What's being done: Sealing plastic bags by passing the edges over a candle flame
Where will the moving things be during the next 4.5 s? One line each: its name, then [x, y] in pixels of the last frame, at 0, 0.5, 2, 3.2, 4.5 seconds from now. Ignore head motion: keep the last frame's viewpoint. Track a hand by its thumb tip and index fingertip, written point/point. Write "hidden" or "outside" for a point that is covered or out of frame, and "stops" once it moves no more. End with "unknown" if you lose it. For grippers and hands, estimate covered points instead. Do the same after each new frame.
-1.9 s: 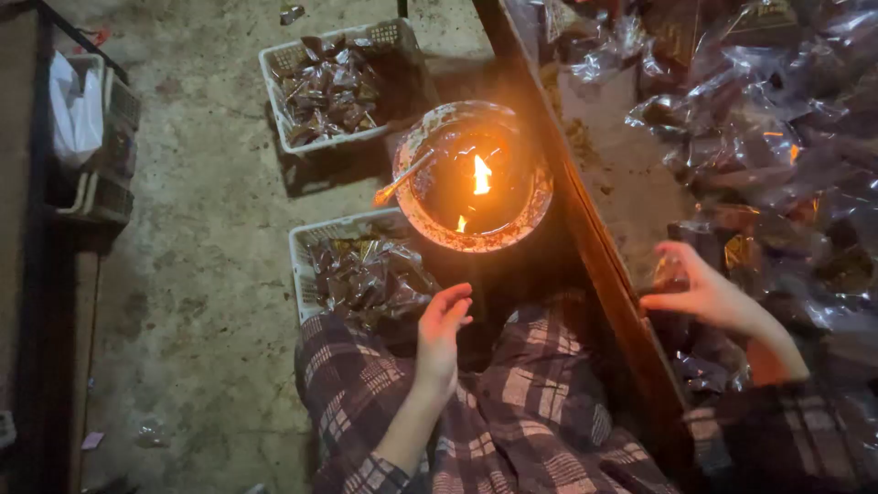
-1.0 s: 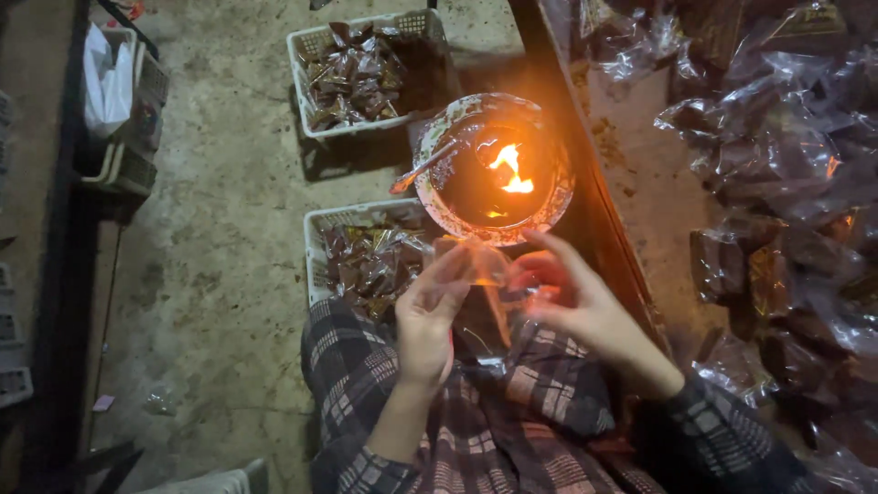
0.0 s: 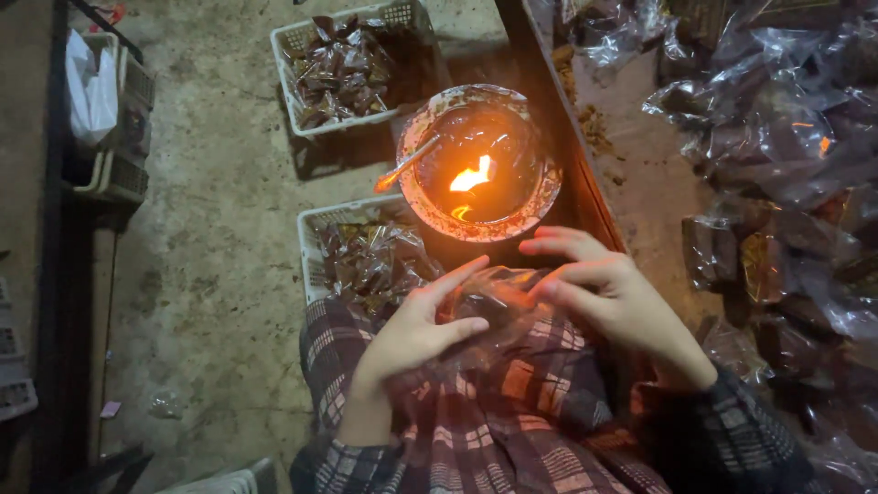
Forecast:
brown triangular block in clear plastic bag: [491, 305] [483, 297] [478, 286] [493, 311] [499, 316]
left hand: [496, 324]/[495, 251] [487, 332]/[461, 245] [541, 331]/[533, 312] [496, 348]/[497, 318] [480, 331]/[506, 319]
right hand: [541, 291]/[531, 297] [516, 305]/[512, 271] [512, 290]/[509, 265] [538, 340]/[498, 314] [508, 330]/[494, 298]

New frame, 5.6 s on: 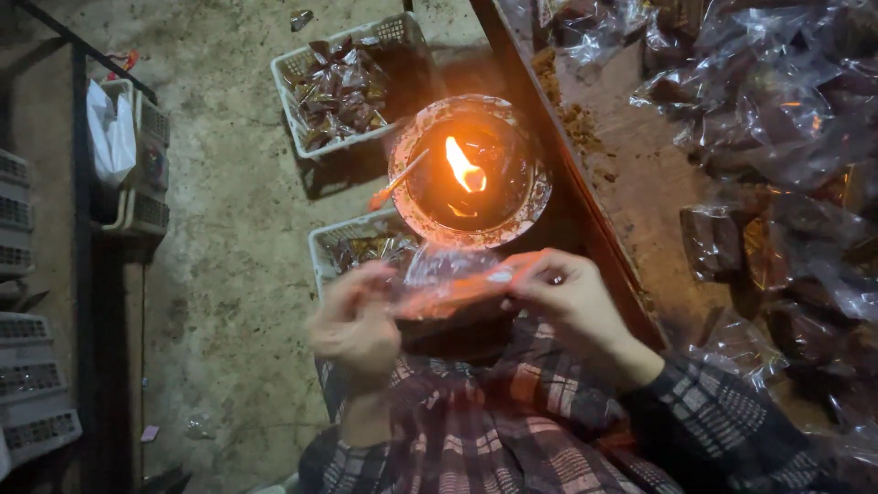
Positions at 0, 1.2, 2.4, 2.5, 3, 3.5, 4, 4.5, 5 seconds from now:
brown triangular block in clear plastic bag: [457, 291] [491, 293] [511, 351] [493, 342] [497, 224] [506, 235] [443, 259] [431, 290] hidden
left hand: [385, 273]/[383, 269] [457, 309]/[459, 312] [500, 414]/[510, 405] [494, 390]/[499, 395] [514, 394]/[528, 401] [529, 358]/[550, 342] [438, 284]/[439, 259] [426, 321]/[414, 306] [385, 213]/[367, 204]
right hand: [510, 284]/[519, 288] [523, 302]/[536, 295] [486, 350]/[489, 353] [484, 329]/[483, 325] [498, 202]/[493, 214] [507, 201]/[503, 213] [463, 265]/[475, 286] [499, 264]/[497, 260] [499, 467]/[465, 450]

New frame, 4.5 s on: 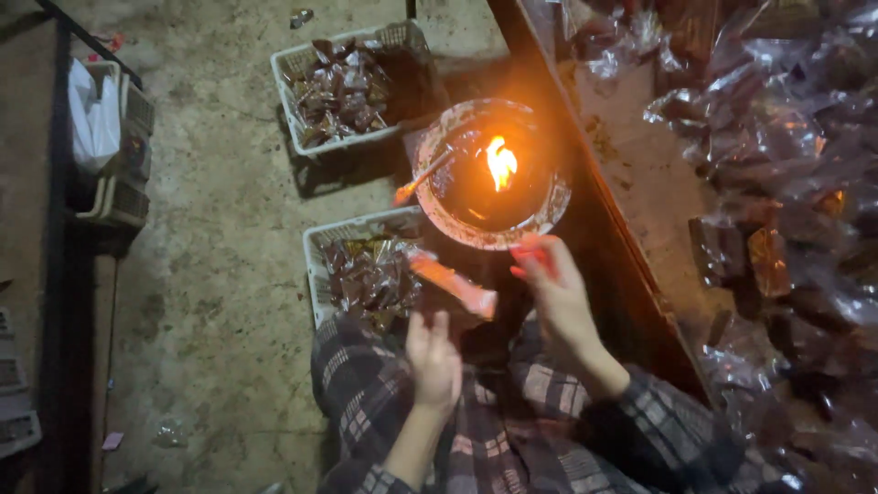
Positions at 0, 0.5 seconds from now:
left hand: [439, 318]/[425, 304] [399, 209]/[379, 200]
right hand: [523, 262]/[519, 258] [542, 457]/[502, 442]

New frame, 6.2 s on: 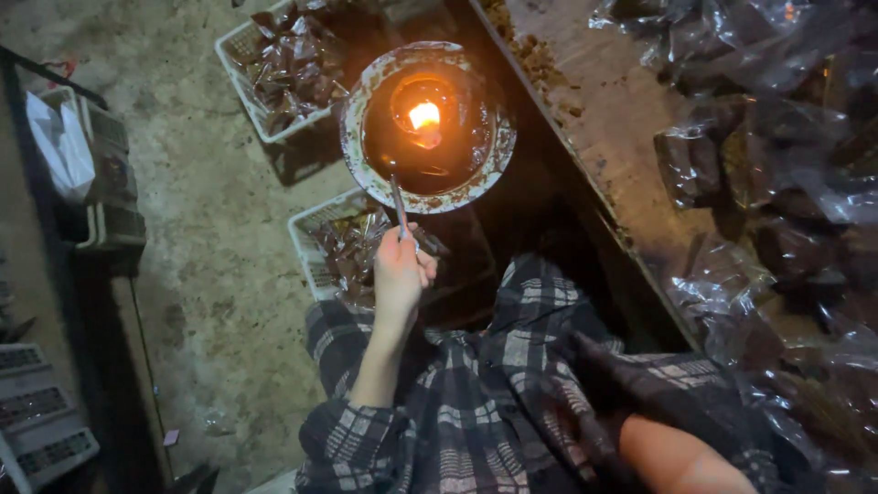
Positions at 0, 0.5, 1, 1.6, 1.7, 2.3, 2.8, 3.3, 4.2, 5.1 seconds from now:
metal spoon: [399, 203] [386, 194] [386, 146] [372, 168] [375, 184] [403, 207] [395, 207] [379, 169] [415, 215] [380, 164]
left hand: [406, 240]/[418, 229] [393, 238]/[405, 225] [395, 207]/[400, 198] [365, 228]/[382, 217] [366, 237]/[384, 228] [409, 253]/[418, 239] [407, 260]/[417, 244] [392, 239]/[401, 219] [435, 260]/[439, 244] [404, 230]/[409, 208]

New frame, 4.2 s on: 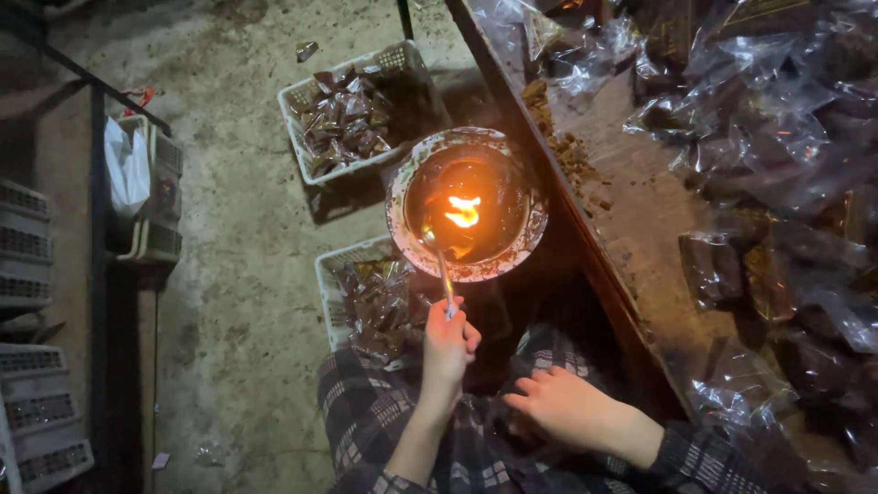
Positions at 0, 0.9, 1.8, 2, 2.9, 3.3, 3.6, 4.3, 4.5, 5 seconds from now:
metal spoon: [442, 270] [419, 223] [436, 263] [436, 266] [427, 220] [436, 217] [419, 249] [434, 267] [433, 268] [411, 247]
left hand: [457, 316]/[462, 301] [434, 287]/[440, 266] [448, 310]/[456, 294] [449, 308]/[457, 294] [437, 294]/[444, 271] [445, 299]/[432, 273] [430, 303]/[439, 293] [447, 312]/[454, 301] [446, 312]/[454, 301] [423, 298]/[431, 286]

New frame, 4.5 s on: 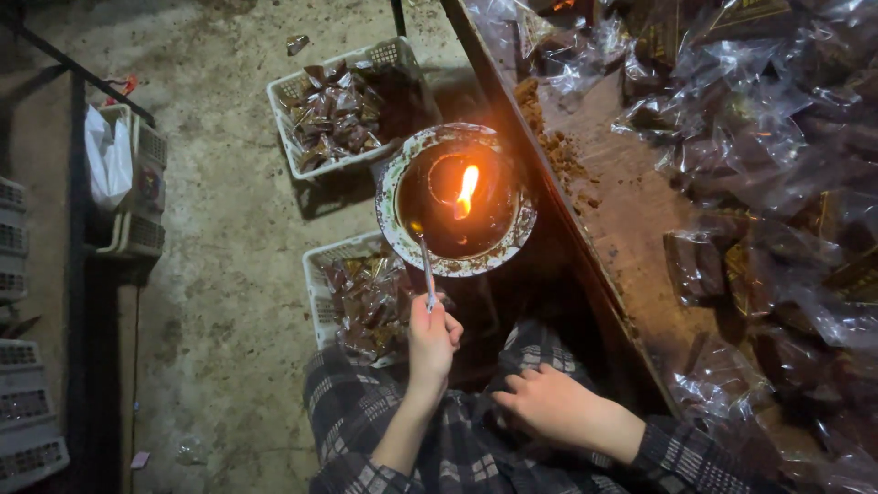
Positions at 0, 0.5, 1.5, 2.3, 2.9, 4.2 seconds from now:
brown triangular block in clear plastic bag: [694, 266] [694, 266] [694, 266] [694, 266] [701, 262] [475, 324]
metal spoon: [425, 263] [404, 241] [407, 237] [396, 222] stops
left hand: [437, 308]/[446, 296] [415, 293]/[423, 281] [413, 291]/[421, 277] [384, 256]/[378, 245] [375, 319]/[375, 334] [479, 332]/[466, 320]
right hand: [519, 414]/[508, 397] [517, 419]/[508, 397] [513, 418]/[508, 397] [516, 416]/[507, 394] [681, 286]/[711, 241] [514, 309]/[475, 315]

